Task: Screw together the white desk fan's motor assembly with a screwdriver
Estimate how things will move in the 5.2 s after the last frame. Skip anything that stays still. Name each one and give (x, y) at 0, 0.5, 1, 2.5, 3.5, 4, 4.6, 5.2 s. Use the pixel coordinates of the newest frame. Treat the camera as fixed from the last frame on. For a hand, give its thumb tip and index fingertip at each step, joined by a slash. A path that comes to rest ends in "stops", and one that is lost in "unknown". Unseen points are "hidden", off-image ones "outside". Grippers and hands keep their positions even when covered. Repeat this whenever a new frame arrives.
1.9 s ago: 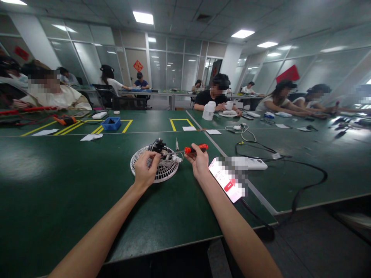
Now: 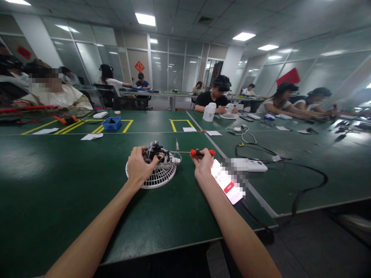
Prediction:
left hand: (155, 155)/(147, 150) (155, 154)/(147, 150) (156, 153)/(147, 150) (153, 151)/(145, 149) (153, 152)/(142, 144) (152, 153)/(144, 143) (159, 154)/(148, 142) (159, 154)/(152, 142)
right hand: (200, 150)/(206, 151) (200, 150)/(205, 151) (200, 150)/(205, 151) (197, 150)/(203, 151) (195, 147)/(200, 151) (193, 145)/(201, 150) (194, 145)/(200, 149) (194, 147)/(198, 151)

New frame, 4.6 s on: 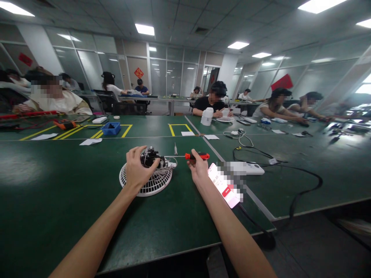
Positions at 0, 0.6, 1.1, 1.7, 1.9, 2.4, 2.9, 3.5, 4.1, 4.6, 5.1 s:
right hand: (192, 149)/(198, 153) (192, 151)/(196, 155) (192, 150)/(195, 154) (190, 152)/(194, 153) (190, 149)/(193, 153) (188, 150)/(191, 155) (187, 150)/(190, 155) (186, 150)/(193, 154) (187, 153)/(192, 154) stops

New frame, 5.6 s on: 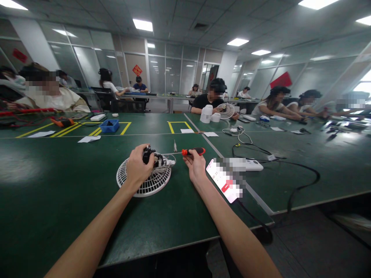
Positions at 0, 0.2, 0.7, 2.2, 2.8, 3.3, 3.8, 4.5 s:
right hand: (189, 149)/(194, 151) (189, 146)/(193, 150) (187, 148)/(190, 151) (182, 148)/(186, 149) (183, 149)/(186, 149) (184, 150)/(188, 149) stops

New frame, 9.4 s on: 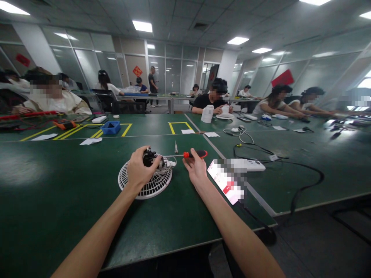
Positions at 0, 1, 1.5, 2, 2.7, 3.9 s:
right hand: (191, 148)/(194, 152) (192, 156)/(196, 153) (189, 151)/(192, 153) (193, 148)/(195, 153) (185, 160)/(188, 153) unknown

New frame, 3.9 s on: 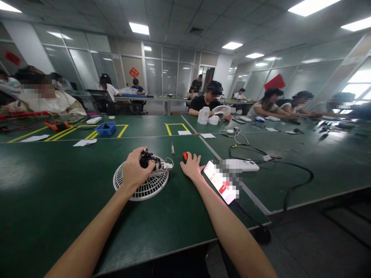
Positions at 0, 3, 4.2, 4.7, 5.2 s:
white fan grille with motor assembly: (143, 175) (34, 195) (34, 195) (83, 181) (120, 171)

